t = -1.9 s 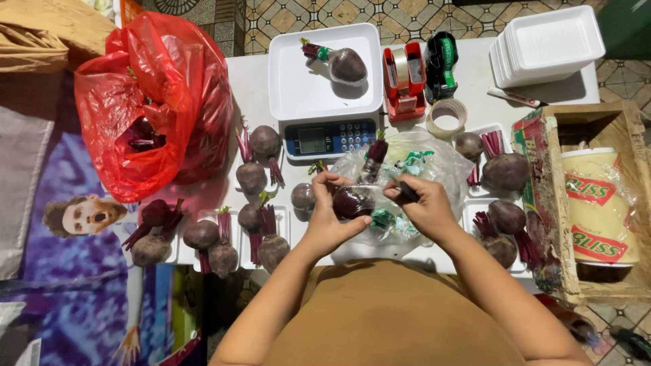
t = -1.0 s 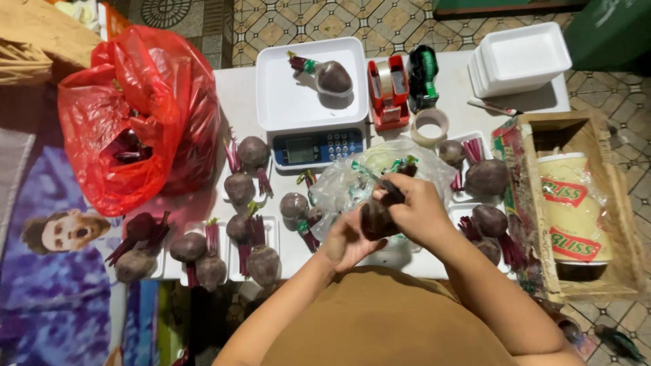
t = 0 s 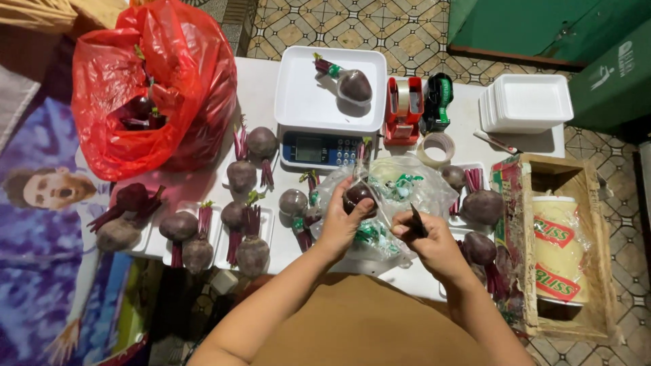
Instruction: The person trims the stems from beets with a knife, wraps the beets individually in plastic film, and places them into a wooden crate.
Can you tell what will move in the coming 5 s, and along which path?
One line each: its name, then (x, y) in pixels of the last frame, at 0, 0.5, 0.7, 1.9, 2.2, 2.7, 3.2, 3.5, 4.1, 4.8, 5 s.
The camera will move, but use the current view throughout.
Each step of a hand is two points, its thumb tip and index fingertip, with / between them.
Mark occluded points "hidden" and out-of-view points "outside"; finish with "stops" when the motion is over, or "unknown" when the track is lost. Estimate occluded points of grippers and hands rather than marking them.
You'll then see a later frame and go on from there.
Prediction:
dark beet with stems: (359, 199) (358, 200) (354, 200) (364, 213) (369, 213) (375, 216) (368, 207) (346, 183) (360, 187) (356, 192) (366, 201)
black-handled knife: (417, 223) (428, 231) (437, 211) (395, 197) (400, 193) (397, 183) (404, 196) (425, 206) (391, 221) (429, 216) (413, 222)
piece of clear plastic film: (372, 200) (364, 196) (361, 195) (368, 206) (373, 205) (377, 207) (372, 199) (349, 173) (351, 182) (364, 211) (375, 225)
left hand: (369, 198)/(351, 177) (370, 213)/(346, 176) (353, 208)/(348, 182) (377, 222)/(364, 193) (387, 223)/(367, 195) (394, 231)/(370, 202) (375, 232)/(360, 187) (362, 198)/(333, 168) (360, 188)/(349, 170) (338, 178)/(359, 180) (348, 185)/(374, 186)
right hand: (389, 226)/(389, 224) (413, 238)/(403, 224) (431, 212)/(424, 189) (392, 206)/(396, 189) (398, 199)/(401, 185) (394, 188)/(396, 175) (393, 202)/(391, 186) (410, 206)/(405, 189) (391, 226)/(380, 209) (413, 202)/(409, 195) (400, 193)/(392, 201)

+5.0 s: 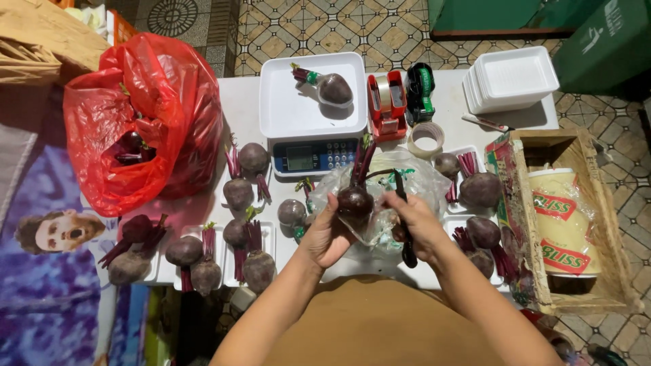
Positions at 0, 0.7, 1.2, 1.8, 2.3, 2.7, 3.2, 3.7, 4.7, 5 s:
dark beet with stems: (355, 203) (358, 202) (376, 204) (412, 193) (452, 192) (437, 204) (387, 217) (390, 205) (369, 203) (366, 205)
black-handled knife: (405, 218) (418, 204) (400, 210) (423, 233) (447, 239) (460, 231) (413, 235) (422, 225) (402, 214) (403, 214)
piece of clear plastic film: (366, 226) (343, 222) (351, 206) (360, 209) (350, 195) hidden hidden hidden hidden hidden
left hand: (334, 190)/(362, 187) (350, 203)/(349, 187) (366, 197)/(359, 193) (363, 199)/(367, 196) (365, 206)/(364, 207) (336, 202)/(334, 170) (328, 163)/(329, 157) (372, 196)/(400, 212) (365, 204)/(369, 193) (365, 209)/(362, 188)
right hand: (387, 191)/(383, 199) (392, 200)/(396, 185) (374, 215)/(384, 192) (420, 204)/(425, 204) (465, 204)/(461, 204) (446, 209)/(448, 197) (390, 220)/(396, 210) (394, 219)/(401, 198) (403, 218)/(397, 211) (396, 218)/(392, 210)

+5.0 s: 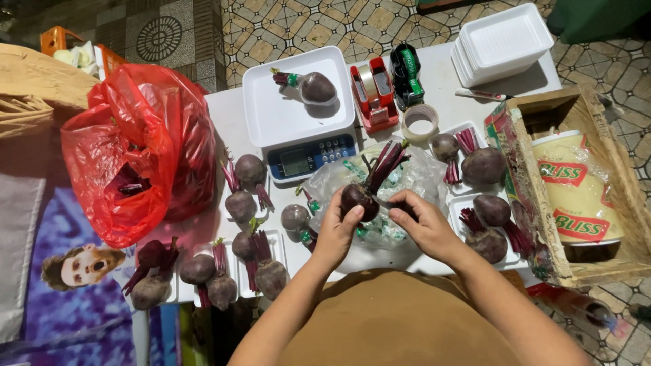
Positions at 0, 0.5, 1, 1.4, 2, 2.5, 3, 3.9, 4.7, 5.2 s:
dark beet with stems: (359, 202) (359, 204) (361, 205) (361, 206) (357, 210) (357, 215) (357, 215) (353, 212) (353, 216) (348, 219)
black-handled knife: (399, 206) (398, 208) (397, 207) (396, 207) (395, 214) (395, 216) (394, 215) (398, 210) (395, 207) (422, 187)
left hand: (358, 207)/(354, 185) (369, 213)/(354, 184) (377, 220)/(351, 185) (380, 221)/(351, 190) (359, 210)/(353, 201) (352, 209)/(359, 208) (358, 216)/(353, 201) (366, 218)/(346, 198) (366, 225)/(349, 199) (350, 220)/(345, 204)
right hand: (392, 211)/(388, 204) (387, 211)/(385, 203) (385, 209)/(383, 203) (386, 211)/(388, 202) (389, 215)/(386, 211) (384, 216)/(381, 212) (382, 214)/(379, 211) (389, 210)/(393, 203) (383, 209)/(385, 200) (414, 188)/(415, 187)

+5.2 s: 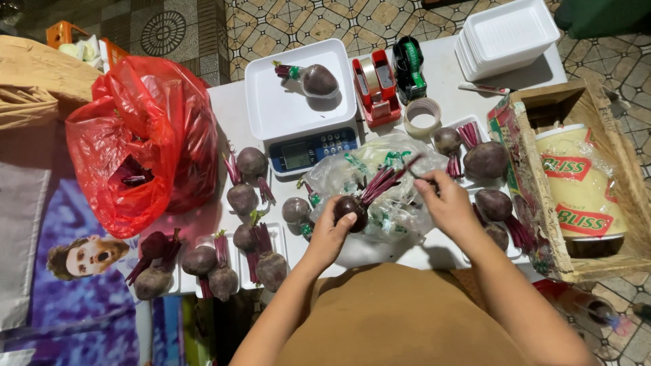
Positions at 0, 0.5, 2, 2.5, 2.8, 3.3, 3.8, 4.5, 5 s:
black-handled knife: (425, 182) (400, 208) (392, 211) (411, 192) (419, 192) (395, 210) (396, 216) (395, 218) (389, 217)
left hand: (352, 214)/(348, 198) (332, 197)/(361, 210) (337, 200)/(370, 216) (332, 202)/(366, 216) (331, 202)/(365, 215) (361, 219)/(343, 199) (363, 228)/(339, 194) (367, 223)/(337, 194) (367, 224)/(343, 204)
right hand: (417, 183)/(418, 182) (390, 213)/(388, 201) (376, 210)/(375, 202) (404, 196)/(408, 186) (408, 194)/(411, 183) (389, 214)/(384, 203) (385, 218)/(380, 208) (383, 218)/(378, 209) (378, 216)/(375, 208)

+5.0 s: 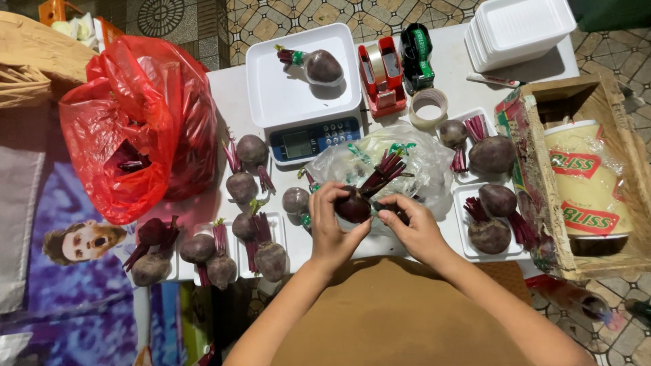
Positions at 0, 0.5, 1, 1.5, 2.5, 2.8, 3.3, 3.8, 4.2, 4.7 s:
black-handled knife: (393, 210) (389, 209) (392, 211) (394, 217) (413, 190) (405, 199) (404, 199) (398, 196) (420, 183) (419, 177)
left hand: (370, 217)/(347, 196) (372, 218)/(347, 198) (367, 219)/(351, 202) (373, 224)/(345, 201) (363, 219)/(332, 193) (363, 218)/(330, 189) (365, 221)/(333, 191) (371, 225)/(340, 190) (364, 222)/(334, 190) (366, 219)/(328, 189)
right hand: (382, 209)/(378, 201) (382, 209)/(380, 198) (382, 209)/(377, 203) (383, 209)/(377, 209) (403, 195)/(405, 183) (398, 204)/(398, 191) (397, 205)/(399, 191) (396, 202)/(395, 189) (413, 185)/(414, 174) (415, 183)/(422, 172)

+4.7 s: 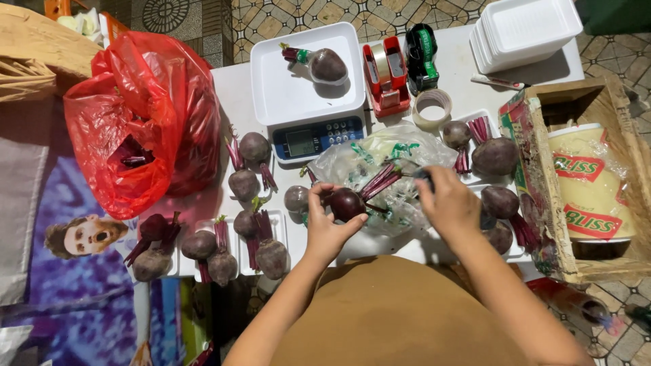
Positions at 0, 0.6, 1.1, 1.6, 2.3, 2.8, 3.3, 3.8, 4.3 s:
dark beet with stems: (346, 204) (361, 199) (375, 192) (361, 199) (355, 203) (358, 207) (345, 217) stops
black-handled knife: (422, 177) (404, 239) (412, 228) (417, 224) (401, 213) (408, 205) (407, 207) (394, 210) (401, 204)
left hand: (368, 218)/(331, 187) (384, 214)/(344, 183) (370, 199)/(355, 180) (362, 204)/(358, 187) (370, 217)/(343, 184) (375, 225)/(343, 185) (361, 227)/(336, 199) (363, 225)/(339, 191) (359, 230)/(334, 194)
right hand: (418, 183)/(425, 172) (387, 206)/(381, 212) (399, 196)/(394, 200) (407, 201)/(399, 204) (400, 220)/(393, 207) (403, 208)/(400, 196) (406, 217)/(406, 196) (397, 215)/(386, 203) (405, 218)/(405, 197)

